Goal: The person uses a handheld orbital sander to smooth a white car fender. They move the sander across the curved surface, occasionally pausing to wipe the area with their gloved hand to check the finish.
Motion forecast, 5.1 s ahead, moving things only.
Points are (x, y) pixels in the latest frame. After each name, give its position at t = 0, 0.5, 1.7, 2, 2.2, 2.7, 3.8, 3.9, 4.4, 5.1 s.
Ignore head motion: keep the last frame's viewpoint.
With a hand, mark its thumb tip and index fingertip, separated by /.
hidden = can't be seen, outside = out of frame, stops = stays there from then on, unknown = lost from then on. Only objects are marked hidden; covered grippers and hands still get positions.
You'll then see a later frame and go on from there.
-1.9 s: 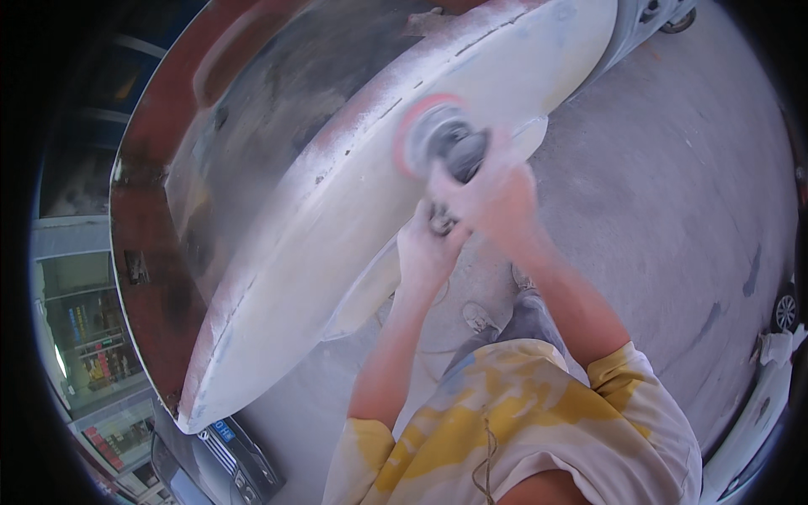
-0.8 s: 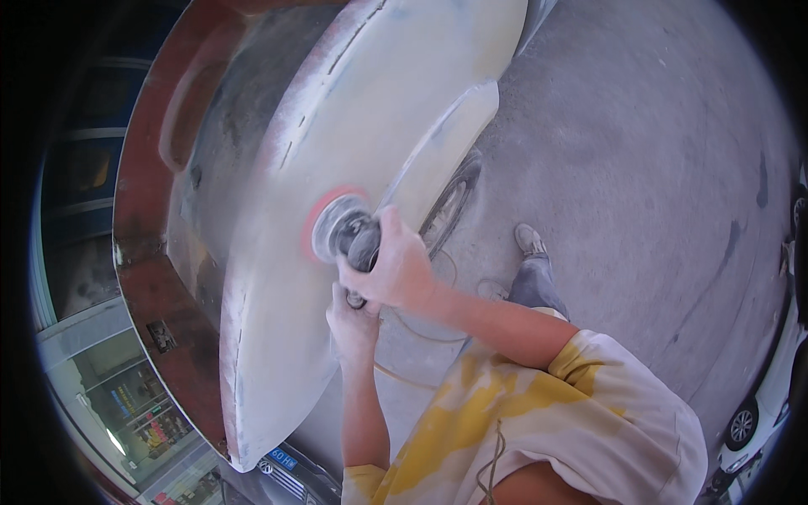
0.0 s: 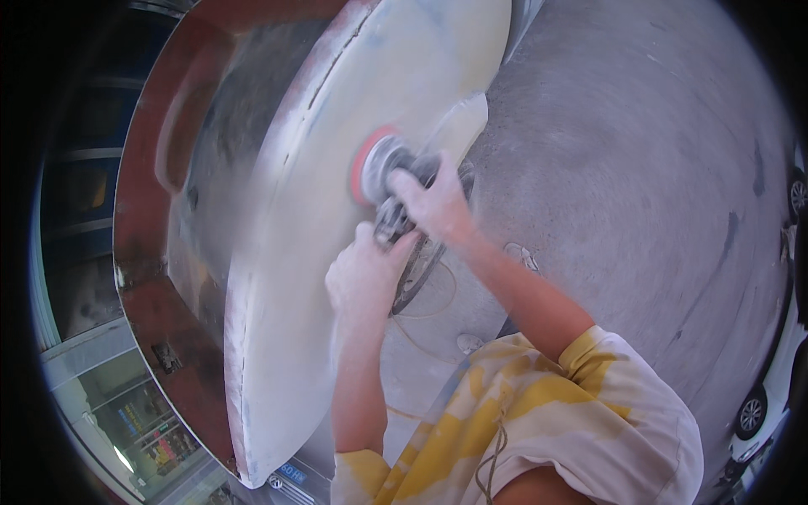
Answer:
orbital sander with red pad: (394, 173) (325, 347) (344, 232) (297, 339) (290, 336) (281, 321) (337, 190) (338, 190) (273, 389) (323, 305)
left hand: (415, 237)/(371, 250) (342, 381)/(316, 385) (372, 292)/(342, 299) (335, 365)/(315, 353) (338, 360)/(322, 345) (343, 352)/(335, 338) (385, 248)/(377, 252) (387, 243)/(379, 250) (339, 379)/(333, 368) (368, 348)/(340, 331)
right hand: (394, 176)/(418, 168) (320, 361)/(342, 343) (338, 251)/(375, 221) (298, 367)/(311, 336) (296, 366)/(302, 330) (288, 349)/(291, 306) (312, 232)/(346, 178) (315, 225)/(352, 173) (285, 423)/(262, 405) (312, 341)/(335, 313)

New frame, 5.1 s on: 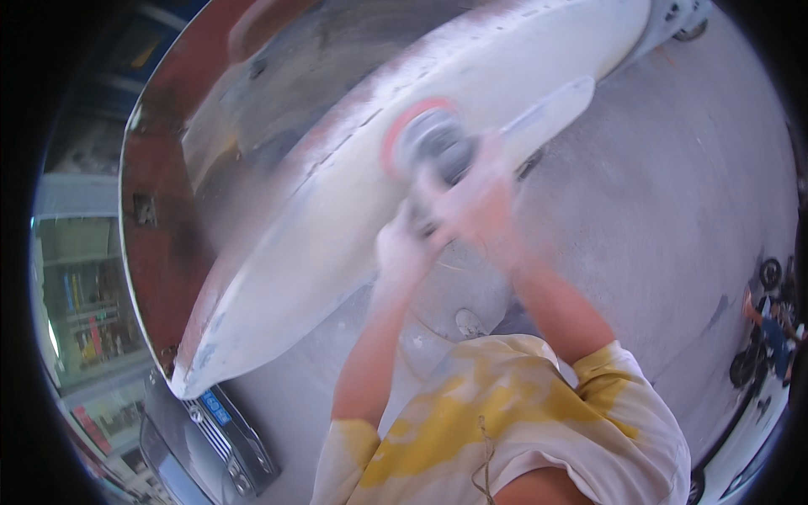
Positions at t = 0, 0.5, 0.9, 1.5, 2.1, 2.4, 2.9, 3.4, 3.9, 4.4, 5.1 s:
orbital sander with red pad: (438, 148) (419, 188) (459, 138) (355, 274) (359, 223) (321, 249) (313, 302) (385, 199) (360, 195) (522, 186) (527, 272)
left hand: (452, 226)/(418, 203) (427, 245)/(404, 232) (456, 198)/(422, 183) (355, 317)/(325, 311) (363, 279)/(342, 276) (352, 297)/(334, 286) (347, 325)/(333, 307) (403, 276)/(383, 262) (369, 278)/(358, 258) (404, 167)/(428, 120) (387, 237)/(399, 191)
right hand: (422, 169)/(464, 148) (410, 206)/(446, 184) (460, 143)/(497, 129) (350, 284)/(375, 274) (353, 247)/(387, 232) (313, 295)/(333, 262) (309, 335)/(321, 307) (373, 230)/(415, 205) (356, 231)/(400, 193) (517, 189)/(538, 189) (523, 275)/(536, 282)

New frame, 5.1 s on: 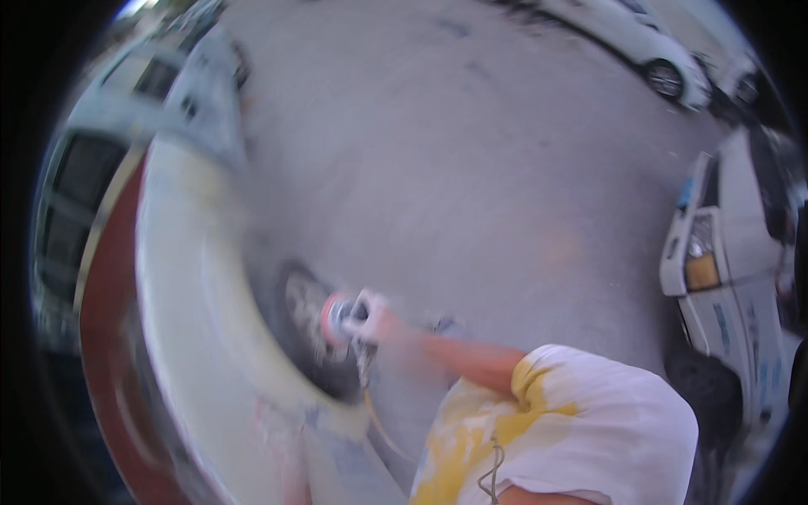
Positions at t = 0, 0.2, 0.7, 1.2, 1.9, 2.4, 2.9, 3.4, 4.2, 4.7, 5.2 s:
orbital sander with red pad: (346, 319) (354, 319) (347, 331) (354, 340) (368, 346) (353, 347) (352, 354) (360, 344) (354, 342) (357, 340) (357, 364)
left hand: (303, 424)/(269, 403) (316, 445)/(308, 435) (227, 365)/(197, 342) (309, 435)/(285, 410) (259, 403)/(243, 376) (285, 425)/(253, 404) (292, 421)/(259, 402) (227, 274)/(205, 252) (341, 415)/(317, 395) (291, 340)/(259, 317) (387, 456)/(360, 451)
right hand: (346, 324)/(360, 311) (352, 326)/(365, 314) (344, 338)/(358, 321) (352, 346)/(365, 330) (364, 353)/(375, 340) (353, 353)/(360, 338) (354, 359)/(356, 344) (363, 353)/(364, 335) (357, 345)/(358, 333) (358, 342)/(360, 331) (359, 367)/(362, 355)

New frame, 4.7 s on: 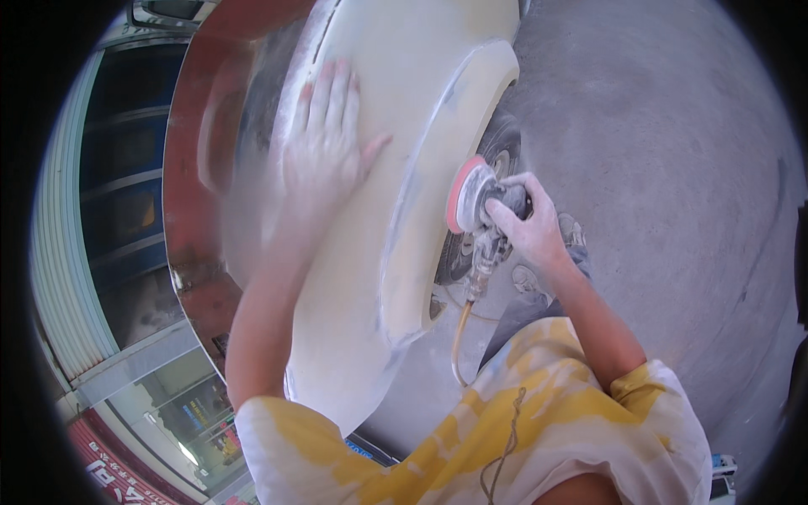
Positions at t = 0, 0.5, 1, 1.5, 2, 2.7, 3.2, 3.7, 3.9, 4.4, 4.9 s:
orbital sander with red pad: (487, 201) (457, 238) (410, 326) (412, 291) (416, 359) outside outside outside outside outside (466, 39)
left hand: (386, 135)/(353, 76) (395, 357)/(368, 335) (432, 362)/(411, 354) (433, 346)/(406, 342) (435, 387)/(413, 375) (508, 41)/(502, 73) outside/(530, 18) outside outside outside/(545, 3) (557, 30)/(540, 45)
right hand: (487, 205)/(502, 192) (456, 245)/(477, 229) (409, 339)/(423, 318) (414, 299)/(433, 286) (415, 373)/(431, 350) outside outside outside outside outside (519, 65)/(470, 4)

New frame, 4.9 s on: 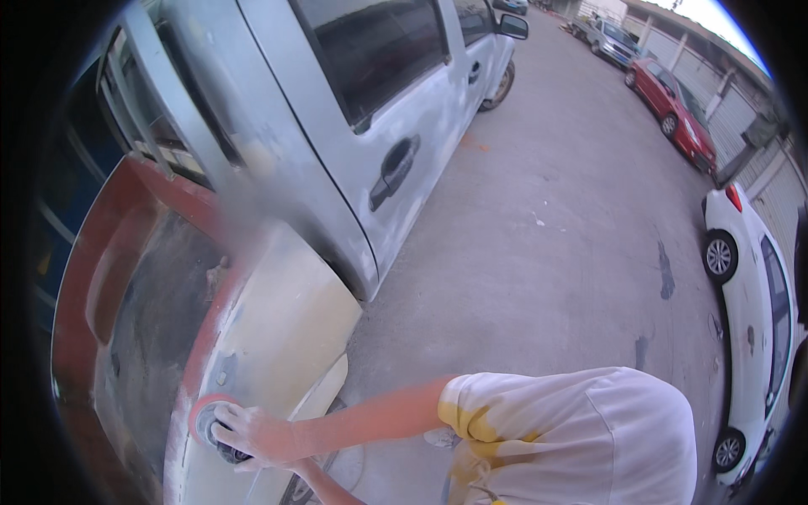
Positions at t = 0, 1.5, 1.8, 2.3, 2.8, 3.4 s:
orbital sander with red pad: (222, 429) (240, 419) (277, 351) (262, 366) (294, 338) (229, 415)
left hand: (302, 397)/(294, 396) (287, 416)/(272, 414) (325, 361)/(309, 361) (303, 365)/(295, 363) (320, 336)/(313, 330) (254, 393)/(250, 362)
right hand: (243, 467)/(217, 429) (251, 453)/(232, 422) (282, 380)/(273, 344) (274, 393)/(252, 365) (307, 356)/(295, 342) (246, 430)/(226, 423)

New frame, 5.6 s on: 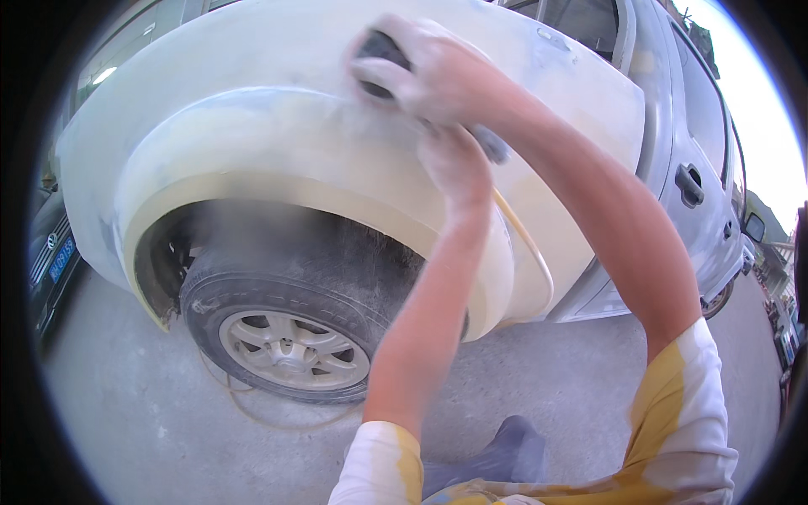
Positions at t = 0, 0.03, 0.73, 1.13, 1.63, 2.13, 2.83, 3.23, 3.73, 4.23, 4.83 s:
orbital sander with red pad: (383, 63) (404, 73) (367, 65) (395, 72) (448, 98) (541, 215) (293, 39) (188, 55) (249, 39) (487, 115) (405, 104)
left hand: (433, 102)/(457, 112) (456, 116)/(472, 123) (431, 101)/(466, 115) (449, 100)/(484, 122) (507, 139)/(519, 150) (571, 249)/(553, 230) (329, 46)/(390, 56) (211, 57)/(263, 48) (306, 34)/(329, 43) (562, 176)/(544, 162) (512, 156)/(497, 149)
right hand: (360, 71)/(371, 47) (386, 81)/(396, 56) (366, 71)/(380, 45) (383, 68)/(397, 42) (447, 107)/(446, 77) (544, 233)/(551, 201) (265, 36)/(290, 17) (161, 70)/(184, 45) (223, 46)/(243, 20) (485, 138)/(496, 88) (406, 119)/(395, 59)

